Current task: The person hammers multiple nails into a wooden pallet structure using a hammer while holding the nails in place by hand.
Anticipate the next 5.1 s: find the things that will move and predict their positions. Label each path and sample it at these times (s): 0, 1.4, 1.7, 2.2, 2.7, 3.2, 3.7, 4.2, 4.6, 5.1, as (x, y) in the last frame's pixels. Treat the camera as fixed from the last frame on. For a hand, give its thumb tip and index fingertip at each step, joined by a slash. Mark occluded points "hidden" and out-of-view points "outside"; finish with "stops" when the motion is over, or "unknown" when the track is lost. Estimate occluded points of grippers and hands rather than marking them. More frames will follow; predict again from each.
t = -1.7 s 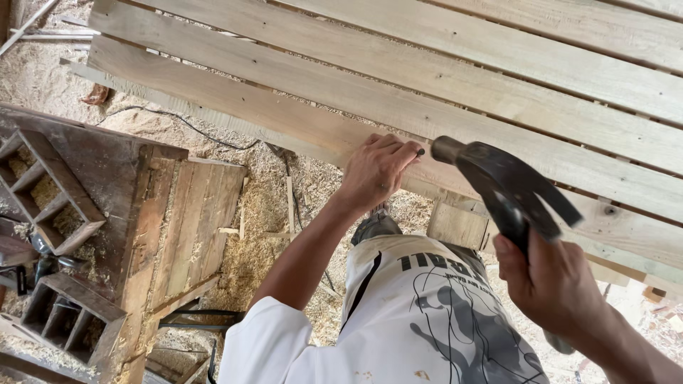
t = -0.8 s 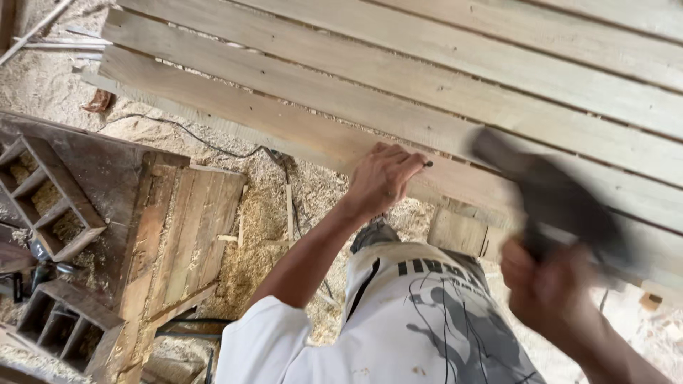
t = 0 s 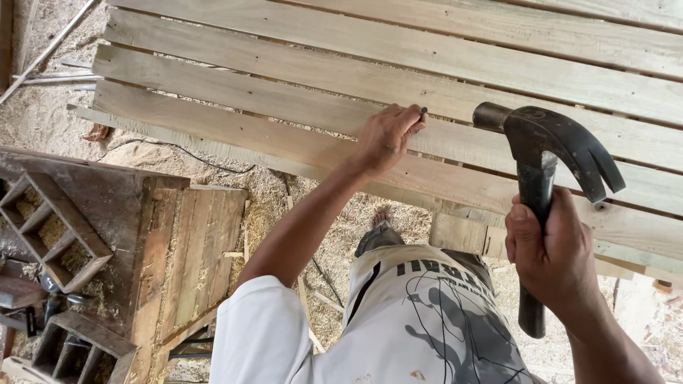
black claw hammer: (536, 192) (557, 183) (529, 178) (583, 131) (558, 120) (560, 184) (531, 179) (641, 99) (528, 100) (545, 98)
large steel nail: (423, 113) (388, 97) (418, 81) (417, 86) (426, 101) (391, 83) (431, 78) (432, 82) (435, 84) (418, 57)
left hand: (422, 121)/(417, 122) (390, 97)/(395, 101) (417, 90)/(417, 88) (419, 94)/(412, 93) (419, 106)/(424, 104) (395, 74)/(399, 84) (431, 86)/(425, 85) (430, 89)/(429, 84) (433, 87)/(437, 88) (422, 57)/(422, 64)
right hand: (517, 207)/(519, 209) (532, 194)/(532, 196) (511, 188)/(511, 197) (549, 150)/(549, 154) (521, 144)/(526, 144) (542, 190)/(537, 195) (512, 193)/(510, 204) (609, 114)/(585, 136) (512, 116)/(521, 125) (524, 113)/(525, 129)

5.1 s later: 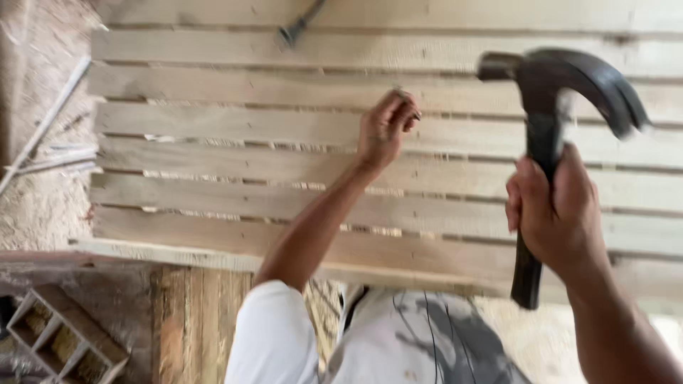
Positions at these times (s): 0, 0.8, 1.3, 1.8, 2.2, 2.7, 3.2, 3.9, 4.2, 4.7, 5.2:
black claw hammer: (543, 149) (614, 97) (546, 105) (534, 85) (504, 40) (558, 157) (575, 200) (568, 227) (558, 207) (536, 100) outside
large steel nail: (408, 105) (434, 85) (399, 45) (430, 32) (423, 36) (397, 11) outside outside outside outside outside
left hand: (411, 104)/(412, 111) (434, 91)/(427, 95) (410, 50)/(413, 56) (434, 42)/(425, 45) (420, 42)/(424, 38) (405, 15)/(408, 22) outside outside outside outside outside
right hand: (526, 166)/(528, 177) (583, 121)/(581, 125) (524, 125)/(530, 141) (514, 99)/(524, 112) (479, 48)/(498, 62) (551, 160)/(533, 177) (566, 205)/(551, 212) (563, 232)/(546, 234) (552, 210)/(535, 219) (524, 107)/(511, 118) outside

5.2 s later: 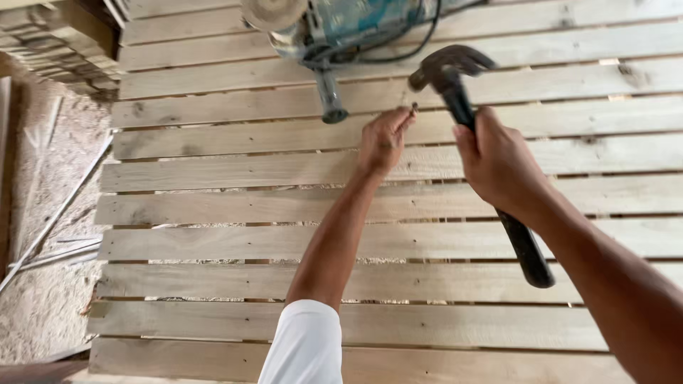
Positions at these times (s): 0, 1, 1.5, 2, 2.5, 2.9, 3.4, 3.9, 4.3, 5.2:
black claw hammer: (466, 123) (535, 117) outside outside (548, 165) (565, 215) (560, 206) (561, 204) (559, 203) (556, 188)
large steel nail: (412, 110) (409, 51) (414, 49) (419, 33) (420, 38) (419, 7) (360, 59) (307, 105) (269, 139) outside
teal angle grinder with cord: (361, 17) (361, 17) (361, 17) (361, 17) (361, 17) (361, 17) outside (349, 20) (309, 26) (309, 26)
left hand: (417, 109)/(418, 108) (414, 53)/(412, 59) (417, 55)/(415, 56) (415, 51)/(420, 45) (414, 47)/(416, 40) (409, 22)/(419, 14) outside (350, 83)/(355, 89) (250, 142)/(273, 109) outside
right hand: (459, 114)/(476, 125) (521, 123)/(531, 142) outside/(556, 3) outside (542, 159)/(528, 182) (554, 215)/(545, 226) (550, 211)/(541, 224) (548, 209)/(543, 222) (544, 205)/(541, 220) (541, 192)/(540, 204)

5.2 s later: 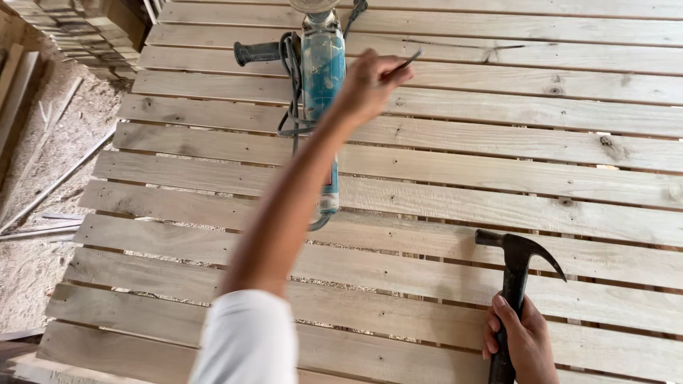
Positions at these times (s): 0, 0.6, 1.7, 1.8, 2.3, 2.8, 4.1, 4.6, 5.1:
black claw hammer: (512, 297) (533, 237) (470, 86) (501, 88) (524, 84) (493, 120) (453, 78) (456, 77) (530, 136)
large steel nail: (406, 64) (412, 84) (416, 89) (403, 76) (421, 90) (416, 82) (417, 69) (419, 66) (412, 52)
left hand: (405, 74)/(406, 76) (418, 89)/(413, 91) (418, 95)/(416, 95) (412, 84)/(416, 86) (426, 96)/(422, 97) (420, 95)/(423, 100) (419, 73)/(419, 70) (422, 70)/(420, 71) (417, 53)/(416, 56)
right hand: (499, 297)/(496, 308) (511, 233)/(515, 246) (458, 91)/(468, 100) (487, 93)/(496, 110) (510, 90)/(515, 107) (479, 126)/(482, 140) (437, 73)/(449, 89) (448, 69)/(462, 81) (520, 126)/(521, 145)

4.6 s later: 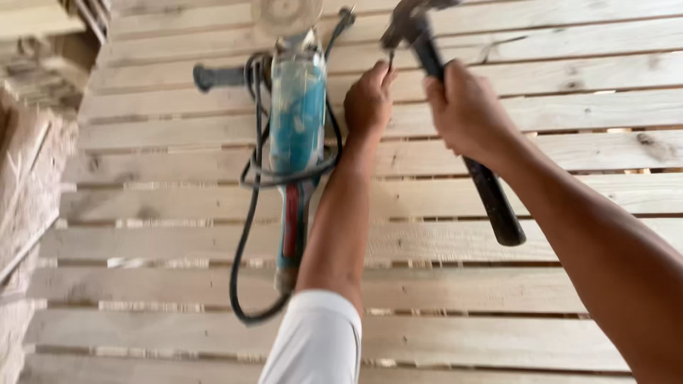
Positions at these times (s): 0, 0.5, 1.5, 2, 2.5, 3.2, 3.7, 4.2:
black claw hammer: (440, 80) (544, 148) (520, 3) (488, 7) (537, 142) (578, 211) (554, 228) (531, 125)
large steel nail: (391, 62) (379, 47) (392, 50) (396, 49) (395, 46) (357, 59) (377, 26) (385, 20)
left hand: (395, 66)/(392, 67) (386, 48)/(385, 51) (395, 53)/(395, 58) (399, 56)/(393, 58) (401, 51)/(396, 53) (372, 58)/(374, 59) (378, 31)/(378, 34) (387, 26)/(387, 31)
right hand: (428, 72)/(447, 84) (530, 138)/(533, 160) outside/(496, 16) outside/(472, 12) (528, 135)/(518, 152) (567, 219)/(561, 213) (546, 231)/(535, 226) (514, 124)/(517, 134)

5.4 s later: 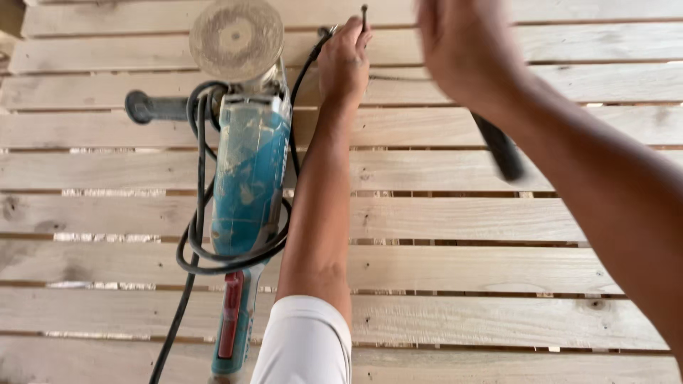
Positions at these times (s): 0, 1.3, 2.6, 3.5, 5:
black claw hammer: (470, 91) outside (631, 373) (653, 64) outside
large steel nail: (364, 19) (534, 187) (494, 29) (510, 35) (509, 102)
left hand: (367, 31)/(364, 33) (536, 201)/(525, 194) (492, 39)/(493, 41) (507, 46)/(503, 46) (511, 113)/(508, 112)
right hand: outside/(426, 0) outside (633, 368)/(616, 342) (635, 72)/(644, 75) outside

